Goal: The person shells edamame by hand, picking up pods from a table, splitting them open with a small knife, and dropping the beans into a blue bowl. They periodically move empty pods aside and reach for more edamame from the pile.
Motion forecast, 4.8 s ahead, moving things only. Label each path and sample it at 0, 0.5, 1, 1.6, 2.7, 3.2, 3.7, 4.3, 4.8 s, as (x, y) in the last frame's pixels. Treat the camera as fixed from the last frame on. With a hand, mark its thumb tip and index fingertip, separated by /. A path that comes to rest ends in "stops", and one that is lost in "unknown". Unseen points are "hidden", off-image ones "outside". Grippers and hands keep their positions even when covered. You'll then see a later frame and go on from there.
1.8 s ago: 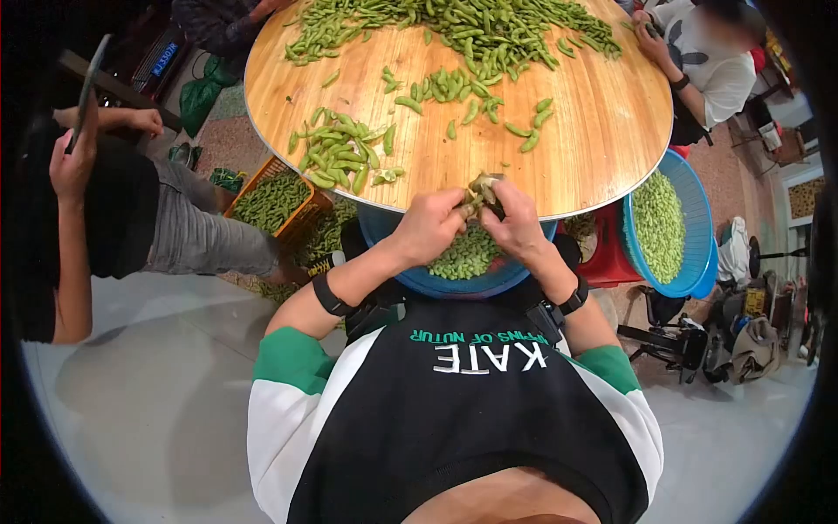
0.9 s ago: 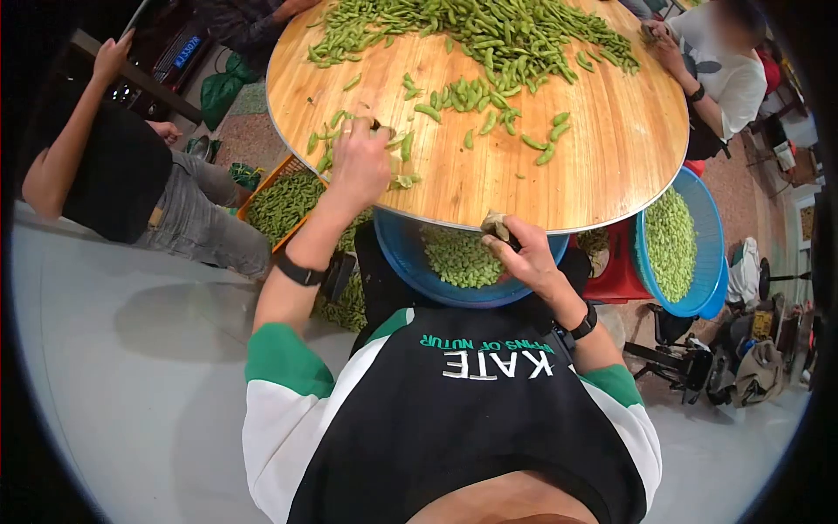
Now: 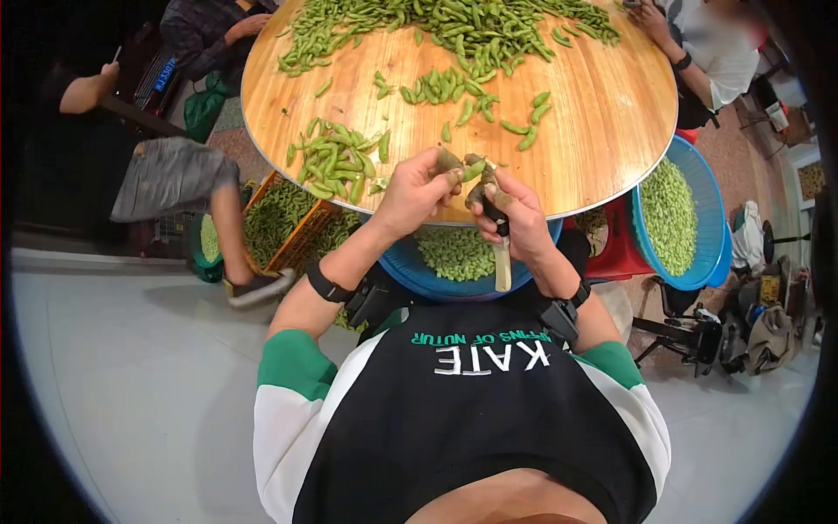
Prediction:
small knife with cream handle: (500, 241) (498, 244) (511, 248) (500, 228) (523, 221) (520, 222) (516, 236) (501, 248) (501, 246)
green edamame pod: (473, 170) (477, 175) (477, 194) (460, 195) hidden hidden hidden hidden hidden
green edamame pod: hidden hidden hidden hidden hidden hidden (429, 124) (479, 176) (481, 181)
left hand: (458, 174)/(457, 177) (464, 179)/(469, 183) (465, 189)/(470, 186) (461, 196)/(466, 190) (285, 151)/(277, 143) (394, 97)/(393, 86) (418, 124)/(417, 117) (466, 175)/(469, 176) (466, 174)/(469, 175)
right hand: (490, 188)/(471, 166) (488, 192)/(475, 175) (489, 209)/(481, 184) (482, 224)/(483, 205) (508, 215)/(501, 190) (506, 202)/(498, 181) (508, 196)/(497, 178) (498, 194)/(479, 184) (498, 196)/(480, 190)

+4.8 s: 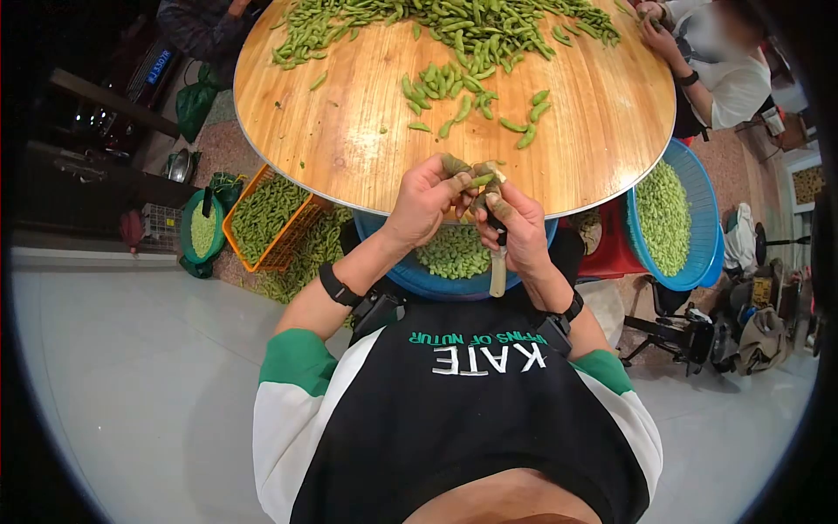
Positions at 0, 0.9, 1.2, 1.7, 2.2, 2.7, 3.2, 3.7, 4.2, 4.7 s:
small knife with cream handle: (499, 246) (505, 247) (510, 248) (510, 255) (512, 257) (517, 252) (516, 254) (511, 254) (505, 222) (474, 249)
green edamame pod: (481, 179) (478, 202) (483, 203) (479, 214) (475, 218) (477, 210) (483, 214) (459, 215) hidden hidden
left hand: (465, 173)/(468, 173) (471, 205)/(470, 203) (468, 201)/(473, 211) (482, 224)/(475, 224) (475, 206)/(476, 223) (471, 217)/(475, 213) (469, 217)/(474, 215) (451, 220)/(441, 215) (349, 186)/(337, 186) (430, 128)/(430, 123)
right hand: (497, 195)/(479, 189) (493, 198)/(487, 191) (495, 203)/(490, 201) (491, 212)/(487, 214) (494, 218)/(490, 216) (494, 219)/(494, 216) (495, 225)/(493, 223) (488, 218)/(485, 212) (492, 213)/(493, 191) (461, 252)/(459, 233)

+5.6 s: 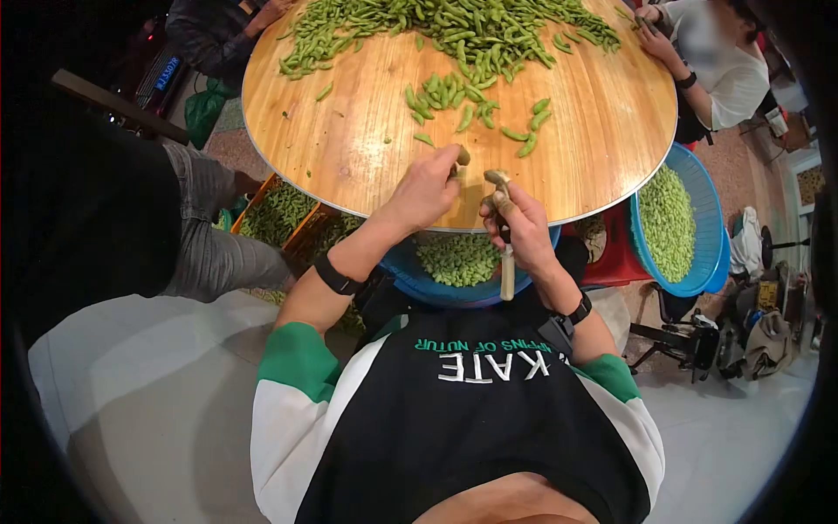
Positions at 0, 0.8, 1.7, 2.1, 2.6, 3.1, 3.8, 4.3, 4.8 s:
small knife with cream handle: (507, 252) (508, 241) (513, 258) (499, 257) (506, 242) (486, 255) (495, 235) (497, 239) (502, 248)
green edamame pod: (458, 165) (483, 175) (483, 178) (479, 175) (476, 200) hidden hidden hidden hidden
green edamame pod: (423, 139) (423, 139) (423, 139) (423, 139) (423, 139) (423, 139) (453, 136) (476, 168) (482, 192)
left hand: (452, 173)/(458, 165) (480, 178)/(480, 175) (469, 188)/(474, 176) (473, 182)/(474, 180) (466, 208)/(466, 203) (366, 151)/(370, 142) (449, 145)/(446, 141) (470, 175)/(471, 174) (472, 188)/(475, 192)
right hand: (499, 196)/(486, 178) (500, 195)/(483, 176) (504, 195)/(487, 186) (493, 197)/(480, 191) (487, 204)/(484, 195) (468, 258)/(471, 240) (485, 184)/(474, 164) (489, 189)/(476, 184) (484, 206)/(478, 196)

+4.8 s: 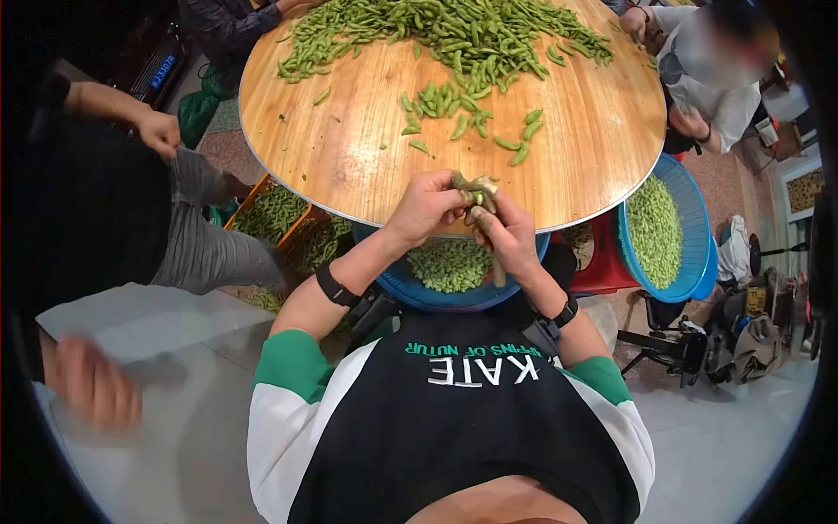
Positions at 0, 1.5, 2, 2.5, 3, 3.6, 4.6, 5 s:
green edamame pod: (419, 147) (419, 147) (444, 159) (455, 188) (457, 199) hidden hidden hidden
left hand: (466, 195)/(469, 198) (376, 132)/(379, 126) (446, 164)/(443, 173) (457, 192)/(457, 192) (461, 191)/(463, 197) (441, 175)/(444, 169) (379, 115)/(390, 99) (393, 125)/(398, 115)
right hand: (478, 212)/(472, 202) (471, 248)/(469, 228) (481, 198)/(469, 179) (476, 204)/(461, 195) (483, 214)/(466, 195) (482, 253)/(477, 239) (475, 246)/(461, 231) (485, 223)/(471, 206)

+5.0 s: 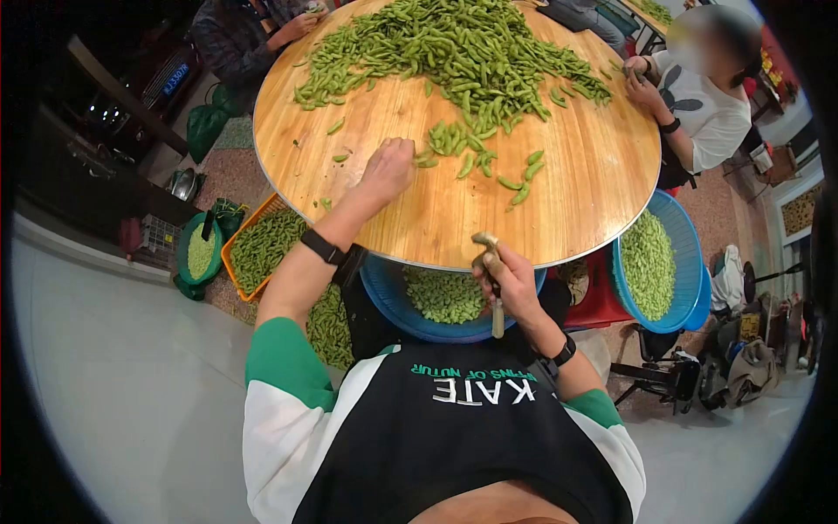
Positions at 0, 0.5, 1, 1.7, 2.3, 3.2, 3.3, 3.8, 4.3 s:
green edamame pod: (422, 156) (470, 215) (469, 229) (475, 232) (481, 229) (484, 226) (485, 226) (474, 237) (478, 247)
left hand: (404, 160)/(409, 151) (465, 221)/(462, 210) (464, 239)/(462, 241) (468, 238)/(462, 230) (469, 237)/(460, 236) (475, 236)/(466, 233) (472, 235)/(464, 229) (466, 251)/(455, 247) (468, 255)/(471, 246)
right hand: (488, 257)/(475, 242) (485, 230)/(470, 222) (484, 242)/(467, 231) (494, 242)/(485, 239) (502, 237)/(488, 228) (499, 239)/(478, 221) (500, 239)/(483, 229) (494, 250)/(477, 244) (484, 253)/(483, 236)

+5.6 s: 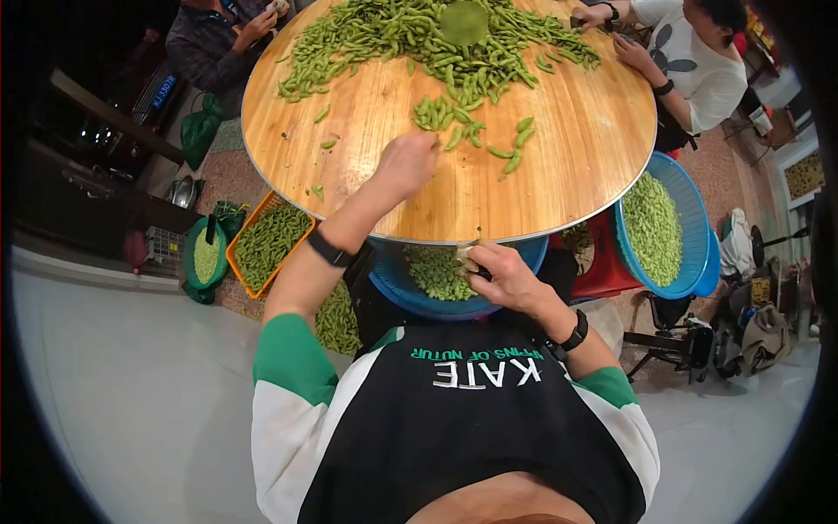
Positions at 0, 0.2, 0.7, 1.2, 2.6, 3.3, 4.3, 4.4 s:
small knife with cream handle: (482, 272) (496, 261) (504, 263) (499, 267) (502, 236) (483, 267) (501, 275) (501, 274)
green edamame pod: hidden hidden (487, 188) (486, 194) (481, 222) (470, 251) hidden hidden
left hand: (434, 150)/(433, 148) (448, 140)/(441, 136) (475, 201)/(473, 199) (469, 200)/(471, 199) (471, 234)/(465, 233) (463, 254)/(470, 250) (427, 167)/(435, 159) (434, 178)/(439, 172)
right hand: (472, 277)/(469, 263) (473, 253)/(466, 241) (503, 208)/(486, 197) (497, 209)/(486, 204) (485, 227)/(490, 207) (475, 264)/(478, 252) (475, 253)/(468, 243) (488, 239)/(475, 221)

